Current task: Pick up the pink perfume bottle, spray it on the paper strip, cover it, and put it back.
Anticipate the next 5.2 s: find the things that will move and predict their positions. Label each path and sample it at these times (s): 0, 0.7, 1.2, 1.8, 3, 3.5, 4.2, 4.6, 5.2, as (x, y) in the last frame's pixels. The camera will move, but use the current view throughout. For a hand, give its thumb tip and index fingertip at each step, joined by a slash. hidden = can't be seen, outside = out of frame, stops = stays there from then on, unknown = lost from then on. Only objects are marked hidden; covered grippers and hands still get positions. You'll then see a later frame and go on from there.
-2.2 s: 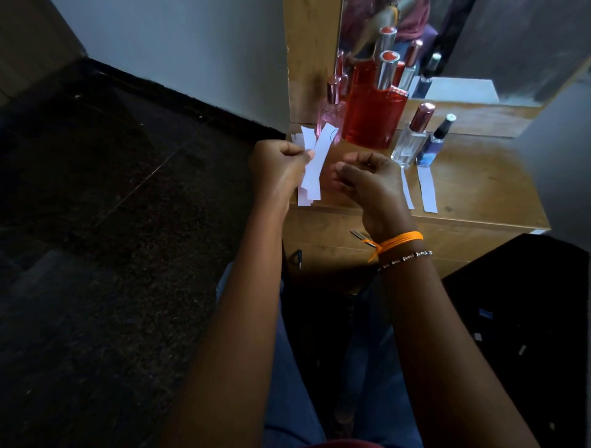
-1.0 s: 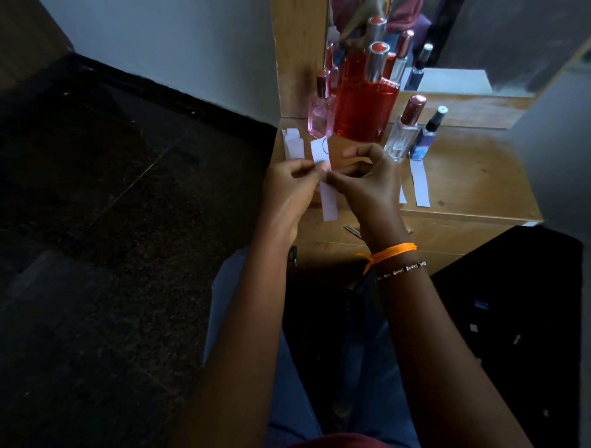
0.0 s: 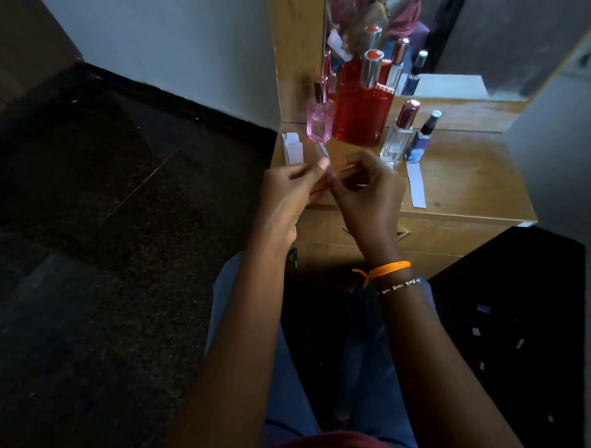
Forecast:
pink perfume bottle: (319, 119) (319, 119) (319, 119) (319, 119) (316, 115) (316, 123) (298, 143) (295, 134) (340, 153)
metallic pink cap: (320, 91) (320, 91) (320, 91) (320, 91) (318, 89) (327, 85) (360, 105) (349, 122) (336, 141)
white paper strip: hidden (326, 184) (330, 184) (324, 171) hidden (344, 186) stops
white paper strip with pen mark: (324, 155) (323, 163) (321, 168) (314, 172) (298, 171) hidden hidden hidden hidden
left hand: (326, 162)/(330, 162) (324, 173)/(324, 167) (324, 173)/(323, 168) (313, 165)/(309, 163) (293, 146)/(295, 139) (332, 136)/(312, 93) (315, 153)/(299, 123) (314, 139)/(295, 113) (356, 160)/(336, 136)
right hand: (331, 176)/(336, 169) (328, 183)/(330, 177) (325, 187)/(334, 179) (321, 175)/(330, 169) (324, 113)/(337, 102) (328, 112)/(339, 110) (354, 111)/(337, 100) (335, 128)/(334, 108) (342, 177)/(340, 149)

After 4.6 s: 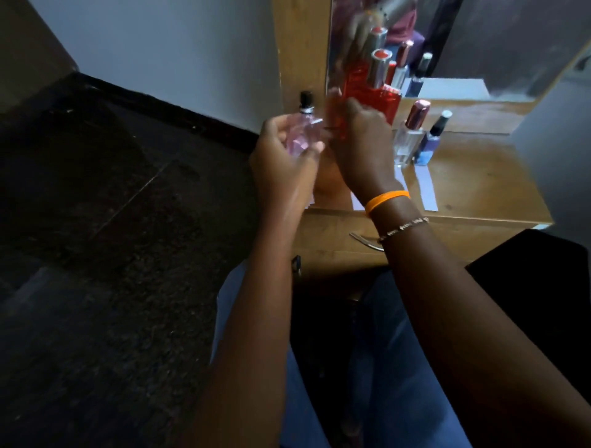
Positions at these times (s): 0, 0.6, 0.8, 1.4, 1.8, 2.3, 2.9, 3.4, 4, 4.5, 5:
pink perfume bottle: (304, 135) (353, 152) (382, 176) (406, 188) (408, 190) (423, 198) (416, 203) (414, 207) (435, 200) (524, 196) (526, 196)
metallic pink cap: (357, 124) (342, 144) (337, 150) stops
white paper strip: (356, 200) (356, 200) (356, 200) (373, 167) (381, 173) (409, 196) (402, 227) (392, 222) (403, 230) (492, 195) (497, 177)
left hand: (322, 141)/(303, 114) (366, 162)/(345, 138) (349, 174)/(350, 161) (359, 179)/(350, 166) (360, 179)/(358, 175) (381, 170)/(391, 160) (378, 193)/(376, 181) (375, 196)/(364, 164) (384, 199)/(377, 171) (452, 183)/(456, 169) (450, 183)/(446, 169)
right hand: (341, 130)/(340, 111) (351, 180)/(349, 151) (371, 193)/(375, 169) (389, 208)/(393, 176) (394, 206)/(393, 179) (407, 182)/(398, 171) (385, 205)/(398, 163) (393, 213)/(396, 168) (399, 191)/(417, 159) (485, 199)/(507, 159) (483, 205)/(510, 163)

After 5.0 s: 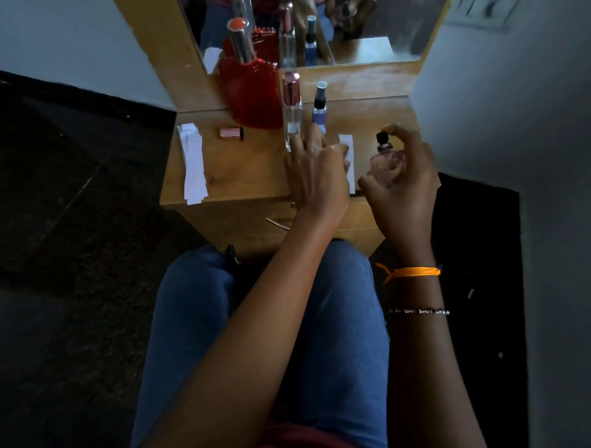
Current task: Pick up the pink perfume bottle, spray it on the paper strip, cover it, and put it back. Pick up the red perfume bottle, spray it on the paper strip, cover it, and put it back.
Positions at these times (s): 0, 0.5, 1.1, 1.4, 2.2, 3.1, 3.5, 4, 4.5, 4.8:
pink perfume bottle: (387, 166) (370, 170) (325, 173) (310, 179) (316, 189) (341, 160) (354, 114) stops
metallic pink cap: (231, 134) (231, 134) (258, 132) (280, 154) (311, 140) (364, 124) (363, 79) (358, 77) stops
left hand: (344, 156)/(341, 141) (288, 153)/(297, 125) (262, 140)/(264, 127) (277, 158)/(293, 138) (311, 202)/(312, 179) (311, 184)/(307, 151) (297, 178)/(308, 164) (295, 182)/(308, 168) (188, 183)/(191, 163) (185, 183)/(189, 155)
right hand: (368, 176)/(387, 129) (350, 178)/(366, 133) (301, 187)/(306, 140) (293, 198)/(298, 137) (322, 144)/(308, 127) (339, 154)/(354, 139) (346, 96)/(364, 98) (338, 108)/(372, 92) (209, 160)/(216, 156) (190, 161)/(209, 155)

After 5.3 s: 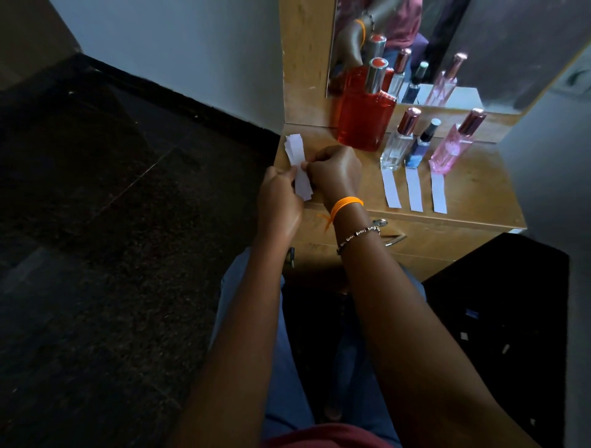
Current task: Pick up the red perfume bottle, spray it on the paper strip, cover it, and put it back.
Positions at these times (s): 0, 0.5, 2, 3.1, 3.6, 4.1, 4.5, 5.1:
red perfume bottle: (364, 121) (364, 121) (364, 121) (334, 129) (322, 165) (304, 181) (312, 191) (301, 181)
silver cap with red top: (376, 76) (376, 76) (376, 76) (350, 85) (339, 109) (330, 113) (339, 128) (340, 126)
white paper strip: (300, 166) (315, 161) (336, 170) (346, 186) stops
left hand: (296, 178)/(295, 163) (291, 180)/(294, 160) (303, 171)/(300, 158) (363, 151)/(311, 93) (353, 181)/(322, 122) (323, 177)/(324, 155) (329, 189)/(327, 165) (321, 187)/(295, 145)
right hand: (301, 163)/(308, 162) (319, 161)/(323, 159) (343, 174)/(356, 160) (329, 120)/(359, 87) (326, 109)/(332, 106) (332, 112)/(317, 99) (320, 100)/(351, 101) (341, 132)/(340, 112)

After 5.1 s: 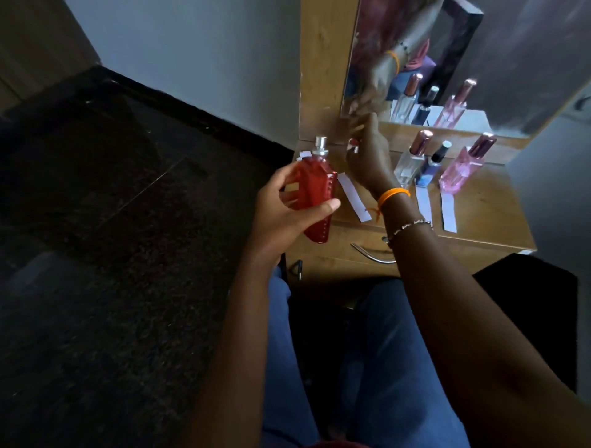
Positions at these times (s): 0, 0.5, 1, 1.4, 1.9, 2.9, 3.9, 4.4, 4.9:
red perfume bottle: (317, 197) (346, 195) (391, 224) (398, 227) (390, 232) (387, 216) (413, 230) (405, 235) (396, 235)
silver cap with red top: (354, 145) (354, 150) (354, 155) (354, 155) (354, 155) (354, 155) (354, 155) (354, 155) (383, 181)
white paper strip: (354, 197) (356, 197) (358, 197) (363, 190) (363, 201) (374, 228) (388, 197) stops
left hand: (338, 204)/(312, 163) (374, 204)/(342, 165) (355, 184)/(339, 173) (354, 182)/(351, 160) (358, 189)/(362, 182) (370, 214)/(362, 189) (369, 197)/(371, 175) (357, 160)/(348, 128) (390, 168)/(385, 173)
right hand: (355, 150)/(354, 132) (364, 174)/(347, 165) (391, 204)/(395, 187) (399, 207)/(415, 171) (392, 212)/(409, 173) (373, 220)/(380, 180) (396, 224)/(418, 178) (387, 227)/(411, 179) (376, 229)/(413, 171)

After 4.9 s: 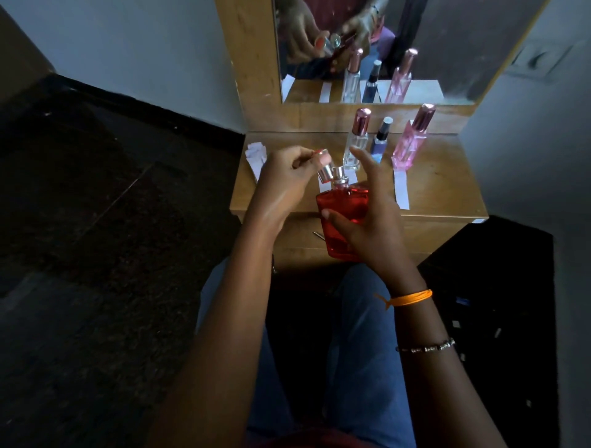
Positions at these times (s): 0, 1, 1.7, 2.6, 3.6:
red perfume bottle: (344, 220) (350, 209) (337, 197) (319, 204) (330, 130)
silver cap with red top: (324, 165) (348, 141) (350, 138) (337, 148) (346, 77)
left hand: (328, 151)/(326, 157) (336, 202)/(344, 192) (325, 183)/(332, 170) (309, 188)/(311, 173) (320, 206)/(323, 183)
right hand: (323, 216)/(351, 152) (332, 184)/(355, 124) (343, 149)/(333, 112) (324, 177)/(333, 123) (326, 116)/(344, 95)

